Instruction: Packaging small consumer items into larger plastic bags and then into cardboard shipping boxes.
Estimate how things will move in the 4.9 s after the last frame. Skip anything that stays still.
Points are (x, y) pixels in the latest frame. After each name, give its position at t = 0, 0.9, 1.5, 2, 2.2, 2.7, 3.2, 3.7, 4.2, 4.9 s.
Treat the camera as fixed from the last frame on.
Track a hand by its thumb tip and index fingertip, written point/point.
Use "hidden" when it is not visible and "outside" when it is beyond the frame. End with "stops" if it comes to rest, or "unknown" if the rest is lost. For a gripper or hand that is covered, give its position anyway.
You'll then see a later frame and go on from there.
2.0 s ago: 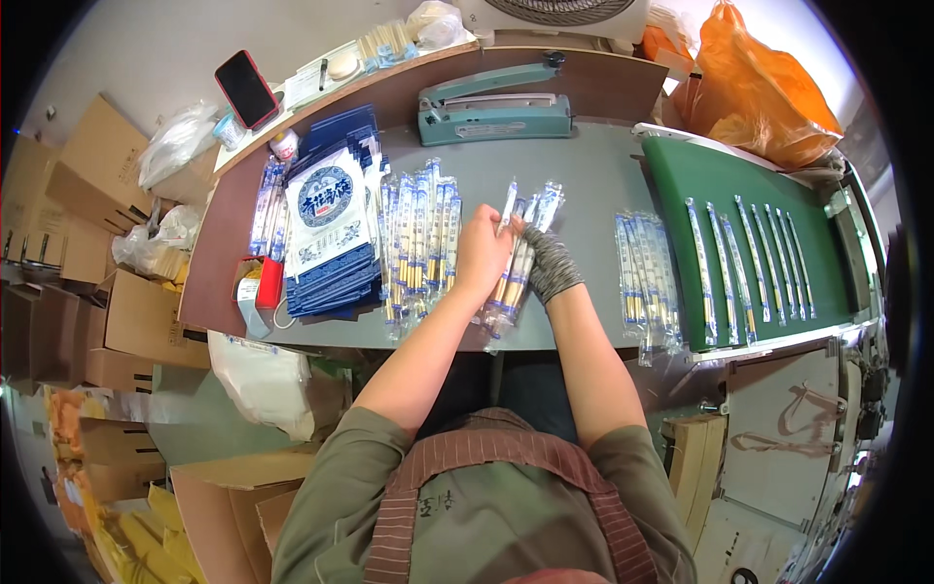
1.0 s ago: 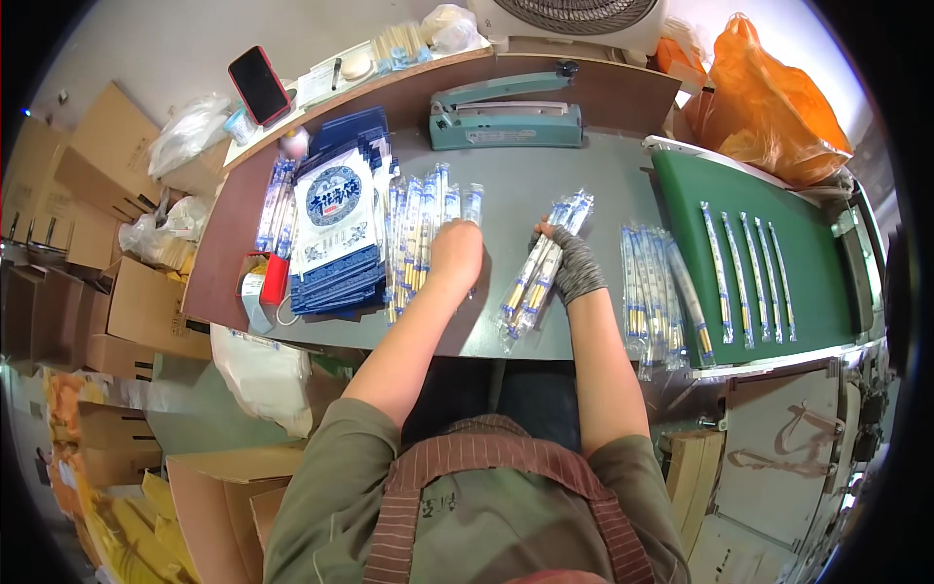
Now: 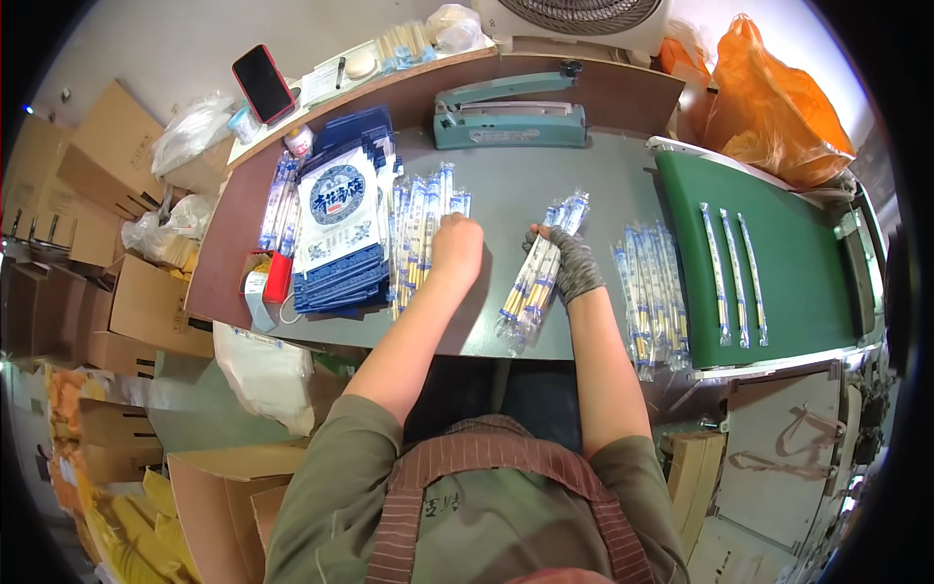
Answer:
bundle of wrapped chopsticks: (540, 267) (542, 270) (541, 267) (541, 266) (536, 266) (525, 258) (545, 251) (533, 245) (515, 241) hidden
two wrapped chopstick packs: (460, 219) (489, 242) (488, 243) (491, 242) (496, 232) hidden hidden hidden hidden hidden
single wrapped chopstick pack: hidden hidden hidden hidden hidden hidden hidden hidden (446, 204) (806, 72)
left hand: (470, 234)/(463, 234) (495, 239)/(476, 237) (493, 236)/(481, 234) (494, 232)/(481, 233) (499, 233)/(488, 230) (496, 242)/(477, 222) (506, 245)/(500, 222) (482, 234)/(490, 216) (452, 215)/(451, 206) (824, 76)/(793, 57)
right hand: (542, 227)/(536, 227) (545, 227)/(539, 227) (543, 226)/(537, 227) (544, 226)/(539, 227) (540, 225)/(534, 226) (513, 230)/(536, 207) (536, 220)/(560, 195) (521, 206)/(556, 175) (500, 226)/(550, 188) (644, 421)/(669, 402)

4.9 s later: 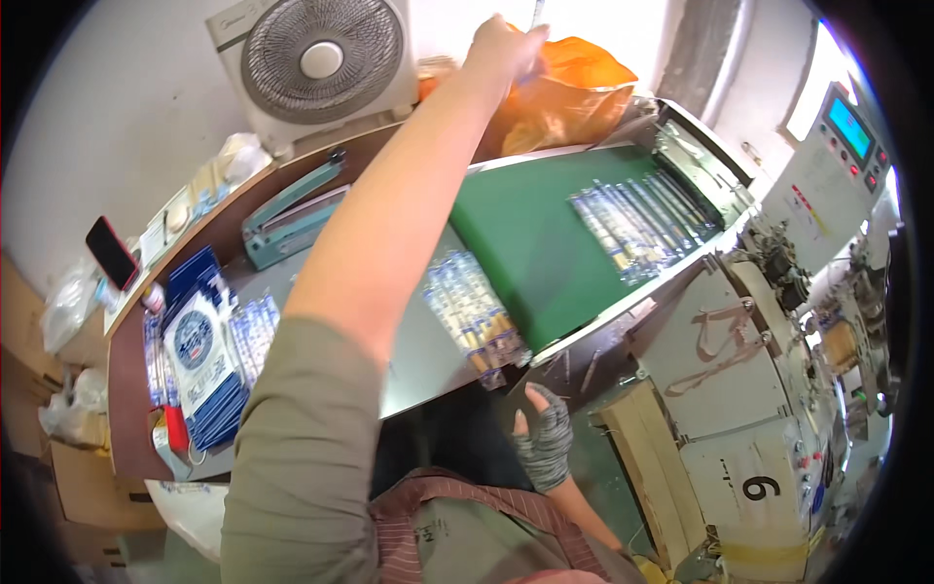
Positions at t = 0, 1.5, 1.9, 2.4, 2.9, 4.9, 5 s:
bundle of wrapped chopsticks: (473, 314) (505, 307) (435, 438) (423, 435) (435, 436) (435, 373) (436, 375)
blue and white printed bag: (200, 350) (200, 350) (200, 350) (193, 344) (193, 348) (376, 301) (380, 303)
left hand: (546, 28)/(520, 31) (471, 349)/(461, 307) (382, 438)/(380, 429) (212, 387)/(209, 382) (215, 396)/(213, 379) (423, 371)/(426, 359) (430, 378)/(435, 367)
right hand: (521, 415)/(530, 388) (429, 335)/(469, 272) (392, 398)/(390, 397) (375, 394)/(378, 389) (391, 391)/(392, 389) (420, 363)/(430, 357) (397, 355)/(404, 346)

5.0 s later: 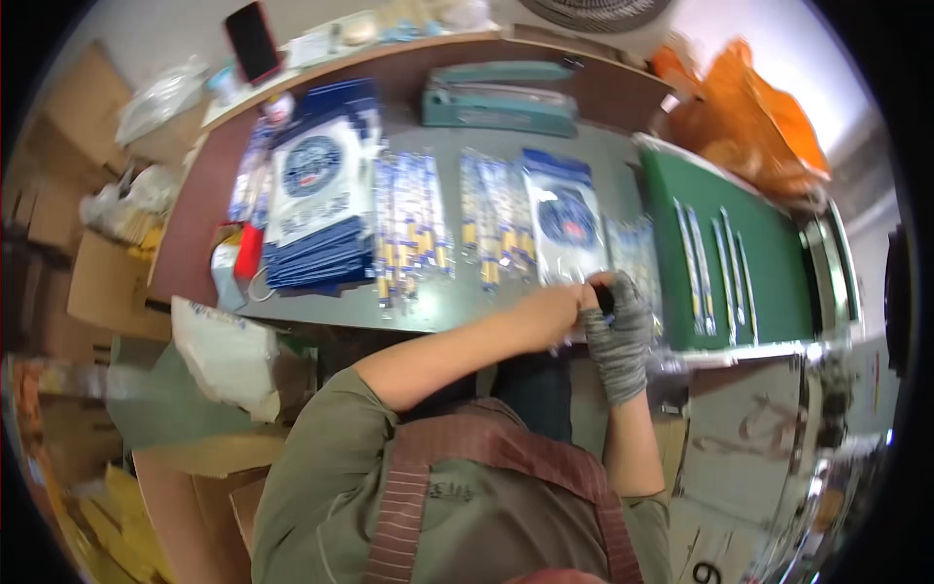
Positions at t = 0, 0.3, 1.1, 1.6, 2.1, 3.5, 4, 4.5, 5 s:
bundle of wrapped chopsticks: (496, 216) (496, 216) (507, 201) (499, 293) (529, 236) (535, 235) (498, 214) (497, 191) (512, 165)
left hand: (575, 326)/(584, 319) (361, 182)/(362, 179) (262, 184)/(251, 179) (371, 172)/(363, 162) (455, 219)/(440, 212) (468, 212)/(455, 186) (482, 200)/(470, 192) (498, 166)/(508, 172) (529, 177)/(510, 158)
right hand: (573, 292)/(581, 286) (541, 212)/(549, 202) (513, 177)/(520, 166) (516, 283)/(509, 262) (533, 224)/(523, 225) (518, 218)/(514, 217) (489, 193)/(504, 185) (508, 161)/(508, 163) (517, 204)/(529, 181)

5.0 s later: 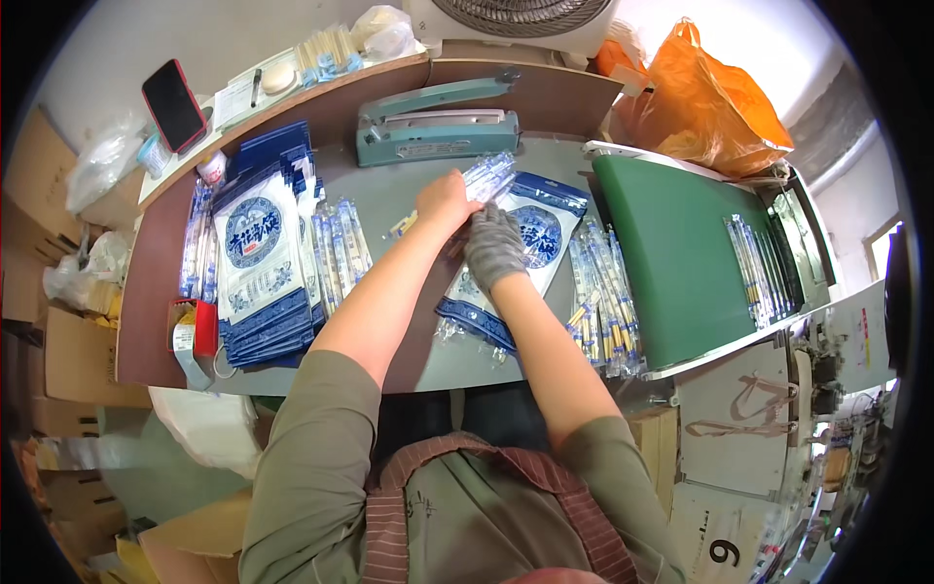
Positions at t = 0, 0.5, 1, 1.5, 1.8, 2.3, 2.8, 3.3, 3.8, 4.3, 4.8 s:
bundle of wrapped chopsticks: (452, 197) (421, 200) stops
bundle of wrapped chopsticks: (604, 296) (594, 297) (562, 293) (568, 301) (578, 286) (604, 266) (480, 455) (447, 443) (461, 437) (485, 459) (479, 446)
blue and white printed bag: (257, 245) (257, 245) (257, 245) (257, 245) (257, 245) (257, 245) (257, 245) (248, 252) (228, 259) (400, 289) (467, 303)
left hand: (473, 204)/(451, 186) (537, 220)/(525, 182) (593, 262)/(550, 234) (590, 262)/(544, 229) (599, 248)/(550, 230) (593, 308)/(583, 218) (515, 430)/(526, 426) (256, 317)/(257, 302) (261, 277)/(252, 286) (455, 356)/(453, 349) (450, 357)/(452, 352)
right hand: (464, 236)/(474, 209) (587, 288)/(620, 258) (593, 262)/(604, 257) (598, 272)/(619, 272) (601, 253)/(592, 248) (604, 274)/(634, 206) (496, 378)/(483, 362) (441, 372)/(437, 373) (460, 367)/(453, 368) (483, 392)/(480, 383) (460, 378)/(456, 377)

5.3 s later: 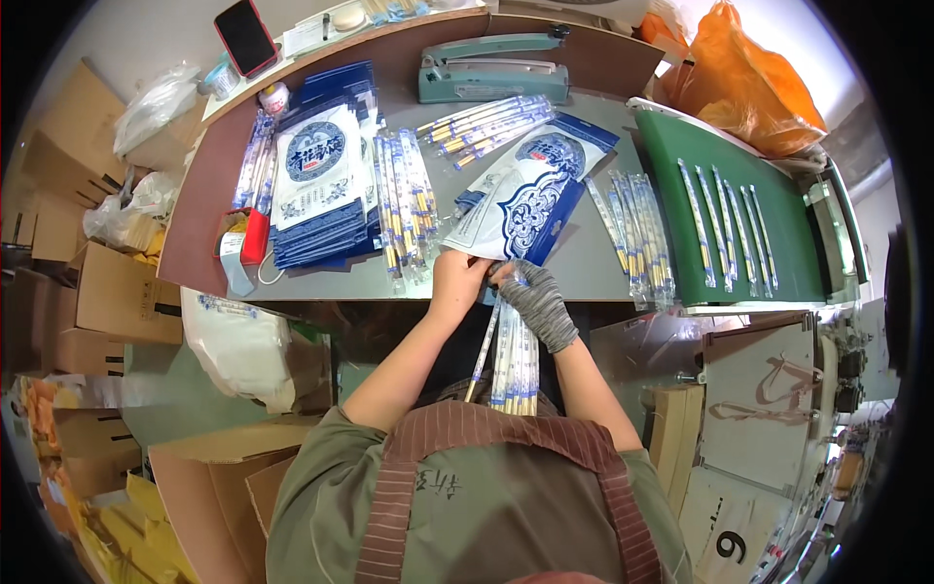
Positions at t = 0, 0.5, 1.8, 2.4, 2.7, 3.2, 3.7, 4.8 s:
blue and white printed bag: (547, 153) (547, 153) (547, 153) (547, 153) (552, 173) (579, 130) (568, 107) (521, 99)
blue and white printed bag: (518, 212) (538, 204) (586, 156) (546, 166) (533, 166) (568, 112) (566, 88) (533, 83)
left hand: (495, 257)/(495, 245) (508, 280)/(507, 274) (553, 4)/(555, 20) (480, 196)/(487, 182) (532, 153)/(524, 163) (504, 96)/(520, 110) (530, 75)/(516, 43) (494, 26)/(510, 9)
right hand: (500, 281)/(498, 281) (496, 305)/(509, 275) (678, 63)/(658, 44) (543, 248)/(552, 218) (569, 170)/(563, 175) (614, 141)/(602, 134) (606, 118)/(601, 109) (550, 214)/(555, 192)

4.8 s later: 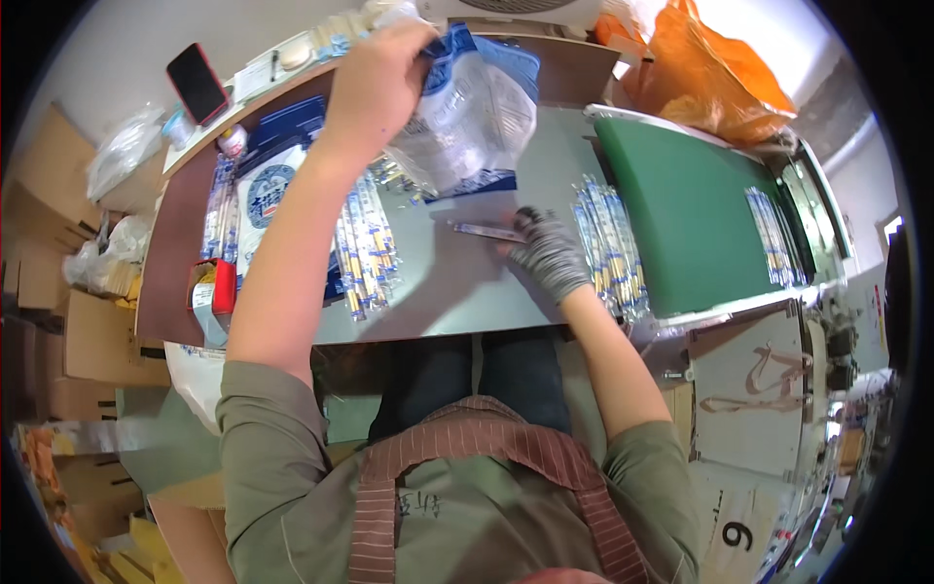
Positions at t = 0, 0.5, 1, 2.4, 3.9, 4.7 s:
blue and white printed bag: (455, 131) (443, 237) (429, 250) stops
blue and white printed bag: (470, 109) (482, 221) stops
bundle of wrapped chopsticks: (610, 248) (602, 239) (581, 244) (392, 392) (446, 385) (492, 394)
blue and white printed bag: (269, 201) (269, 201) (269, 201) (262, 219) (263, 217) (448, 177)
left hand: (418, 59)/(433, 38) (482, 300)/(488, 293) (637, 201)/(583, 188) (270, 282)/(275, 261) (262, 210)/(282, 221) (475, 251)/(478, 245)
right hand: (506, 239)/(510, 214) (584, 252)/(625, 221) (617, 225)/(617, 221) (473, 298)/(466, 295) (494, 302)/(486, 300) (516, 312)/(512, 300)

